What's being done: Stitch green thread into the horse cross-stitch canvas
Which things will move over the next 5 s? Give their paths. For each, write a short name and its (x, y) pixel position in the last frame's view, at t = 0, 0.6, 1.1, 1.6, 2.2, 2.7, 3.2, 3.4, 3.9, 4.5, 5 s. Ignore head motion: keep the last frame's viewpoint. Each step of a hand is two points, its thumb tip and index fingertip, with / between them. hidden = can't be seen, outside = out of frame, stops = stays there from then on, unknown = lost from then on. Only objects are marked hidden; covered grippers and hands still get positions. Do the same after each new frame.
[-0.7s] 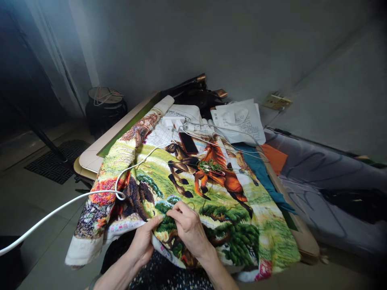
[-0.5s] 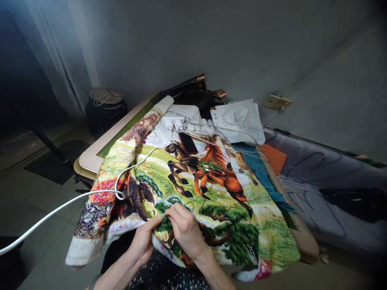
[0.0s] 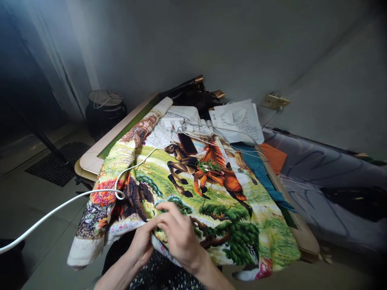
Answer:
needle with green thread: (155, 209) (177, 213) (167, 215) (167, 213) (166, 214) (160, 223) (207, 220) (168, 215) stops
right hand: (171, 220)/(165, 225) (185, 214)/(181, 217) (173, 217)/(163, 219) (172, 213)/(167, 218) (173, 212)/(166, 218) (173, 229)/(168, 239) (198, 211)/(196, 221) (174, 216)/(166, 218) (172, 217)/(163, 217) (171, 215)/(166, 218) (172, 211)/(166, 217)

